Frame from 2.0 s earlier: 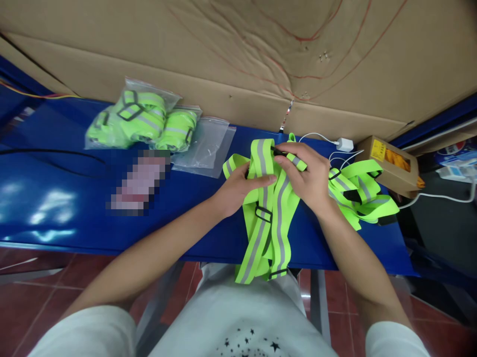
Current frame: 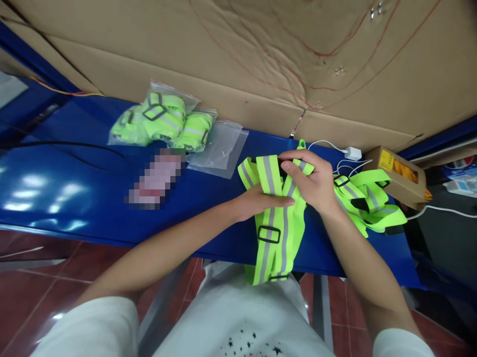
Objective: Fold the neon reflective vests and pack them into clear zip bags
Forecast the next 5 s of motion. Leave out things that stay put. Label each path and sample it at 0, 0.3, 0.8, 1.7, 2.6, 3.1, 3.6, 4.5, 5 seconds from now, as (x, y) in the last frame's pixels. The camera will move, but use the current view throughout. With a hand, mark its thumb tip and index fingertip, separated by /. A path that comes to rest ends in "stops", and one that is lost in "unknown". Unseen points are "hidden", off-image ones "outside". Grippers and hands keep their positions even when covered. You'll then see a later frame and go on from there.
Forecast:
neon reflective vest: (276, 213) (274, 210) (274, 207) (277, 201) (281, 204) (275, 205) (284, 190) (277, 206) (276, 196)
left hand: (300, 203)/(297, 182) (299, 204)/(298, 193) (299, 202)/(294, 196) (295, 213)/(304, 209) (295, 219)/(303, 220) (296, 211)/(304, 212) (299, 212)/(305, 209) (294, 210)/(307, 203) (292, 211)/(304, 200)
right hand: (284, 160)/(279, 158) (282, 164)/(280, 166) (281, 161)/(273, 162) (271, 167)/(290, 181) (283, 160)/(280, 167) (270, 205)/(262, 170) (288, 156)/(290, 158) (267, 185)/(264, 165) (272, 172)/(275, 164)

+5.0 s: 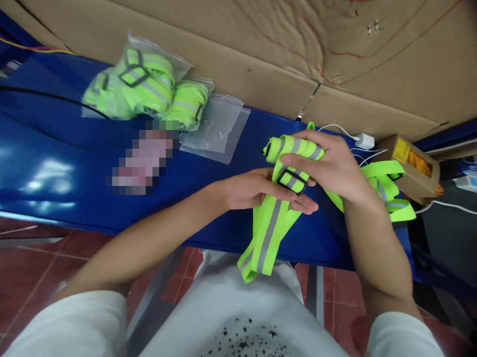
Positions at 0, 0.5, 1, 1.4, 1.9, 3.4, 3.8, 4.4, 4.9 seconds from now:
neon reflective vest: (282, 186) (290, 194) (288, 191) (287, 208) (296, 197) (293, 189) (303, 176) (298, 182) (297, 181)
left hand: (301, 205)/(314, 193) (310, 219)/(308, 227) (313, 209)/(305, 209) (313, 220)/(313, 225) (311, 220)/(314, 212) (308, 201)/(306, 199) (314, 214)/(297, 217) (298, 219)/(292, 196) (306, 215)/(298, 164)
right hand: (280, 157)/(283, 148) (301, 159)/(288, 165) (288, 189)/(285, 161) (287, 204)/(280, 177) (300, 175)/(300, 170) (289, 172)/(291, 155) (316, 157)/(296, 151) (305, 162)/(281, 165) (291, 172)/(276, 179)

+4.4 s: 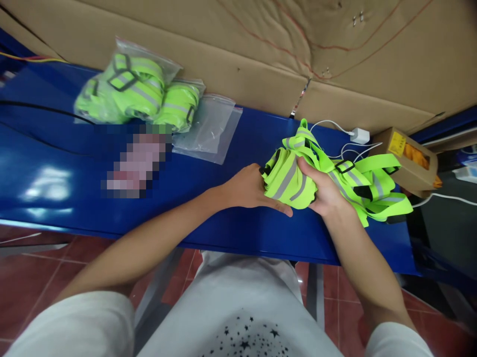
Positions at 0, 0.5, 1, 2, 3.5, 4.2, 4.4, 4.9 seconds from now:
neon reflective vest: (289, 179) (288, 179) (284, 166) (278, 167) (293, 162) (313, 153) (318, 151) (310, 157)
clear zip bag: (207, 128) (207, 128) (207, 128) (207, 128) (207, 129) (245, 170) stops
left hand: (291, 217)/(285, 194) (296, 212)/(288, 162) (290, 179)/(273, 153) (288, 170)/(276, 150) (249, 135)/(244, 109) (268, 175)/(255, 146) (263, 194)/(273, 160) (275, 187)/(273, 138)
right hand: (294, 159)/(273, 163) (281, 169)/(268, 178) (315, 155)/(307, 132) (273, 178)/(293, 136) (286, 164)/(300, 149) (306, 152)/(325, 145) (309, 151)/(328, 143) (300, 165)/(320, 150)

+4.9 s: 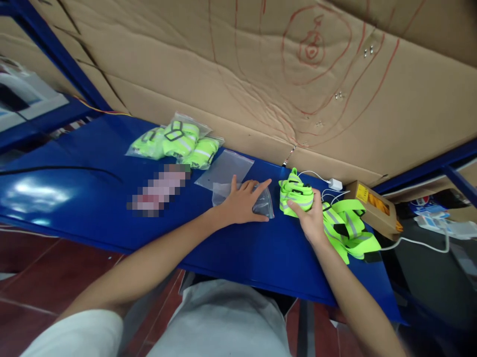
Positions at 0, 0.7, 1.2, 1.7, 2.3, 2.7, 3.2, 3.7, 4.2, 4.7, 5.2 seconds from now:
neon reflective vest: (296, 196) (291, 208) (281, 214) (277, 222) (273, 224) (275, 221) (271, 219) (268, 218) (267, 217) (264, 221) (264, 225)
clear zip bag: (244, 200) (251, 203) (240, 208) (239, 207) (238, 205) (239, 205) (239, 204) (237, 198) (236, 198) (235, 199) (247, 222)
left hand: (269, 219)/(269, 180) (278, 235)/(283, 189) (270, 245)/(283, 192) (269, 248)/(285, 197) (263, 240)/(283, 197) (268, 232)/(284, 200) (269, 230)/(287, 201) (267, 237)/(285, 199) (263, 232)/(283, 192) (264, 233)/(285, 198) (280, 242)/(290, 202)
right hand: (288, 201)/(303, 192) (298, 217)/(285, 205) (290, 221)/(277, 208) (286, 225)/(269, 218) (273, 231)/(264, 219) (275, 228)/(267, 217) (273, 226)/(266, 216) (270, 227)/(265, 216) (268, 227)/(264, 213) (269, 225)/(259, 217) (277, 230)/(275, 217)

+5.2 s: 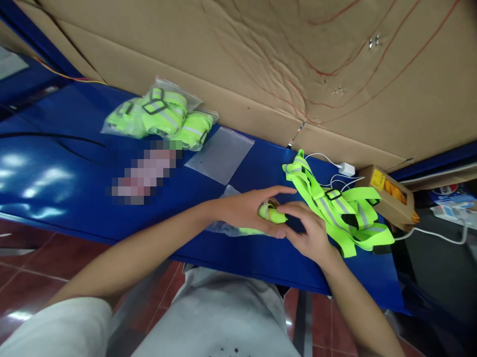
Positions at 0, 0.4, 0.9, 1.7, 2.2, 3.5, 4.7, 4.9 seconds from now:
neon reflective vest: (265, 216) (247, 244) (257, 227) (262, 227) (263, 225) (267, 219) (263, 234) (262, 236)
clear zip bag: (242, 215) (245, 244) (254, 224) (264, 219) (265, 219) (268, 213) (265, 226) (264, 228)
left hand: (283, 237)/(296, 190) (295, 235)/(300, 205) (284, 219)/(288, 200) (284, 213)/(287, 189) (283, 189)/(284, 194) (277, 176)/(284, 184) (287, 220)/(288, 194) (287, 223)/(289, 196)
right hand: (279, 222)/(277, 209) (271, 232)/(271, 233) (289, 205)/(281, 216) (293, 207)/(285, 209) (298, 209)/(299, 212) (296, 201)/(298, 205) (287, 207)/(288, 209) (285, 209)/(287, 210)

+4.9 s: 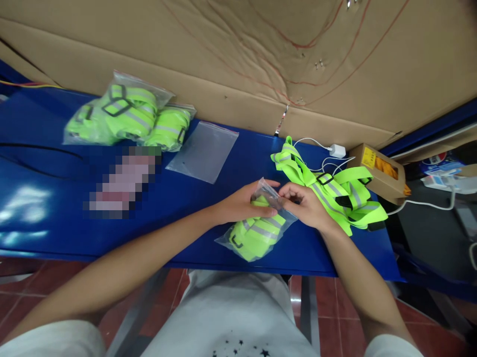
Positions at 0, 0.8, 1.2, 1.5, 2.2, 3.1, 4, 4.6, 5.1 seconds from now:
neon reflective vest: (256, 231) (254, 238) (253, 234) (256, 236) (254, 234) (219, 146) stops
neon reflective vest: (337, 191) (337, 191) (337, 191) (337, 191) (337, 191) (337, 191) (329, 192) (338, 222) (284, 223)
clear zip bag: (256, 223) (255, 232) (254, 228) (256, 230) (253, 228) (220, 147) stops
clear zip bag: (203, 152) (203, 152) (203, 152) (203, 152) (203, 152) hidden (241, 196) (199, 211) (199, 211)
left hand: (279, 214)/(280, 187) (281, 210)/(284, 191) (269, 186)/(263, 195) (273, 190)/(268, 196) (269, 184)/(266, 195) unknown
right hand: (277, 200)/(279, 202) (271, 201)/(272, 204) (270, 201)/(272, 200) (272, 199)/(274, 202) (275, 196)/(278, 201) (263, 191)/(264, 174) (329, 189)/(334, 176) (317, 254)/(300, 259) (306, 249)/(332, 229)

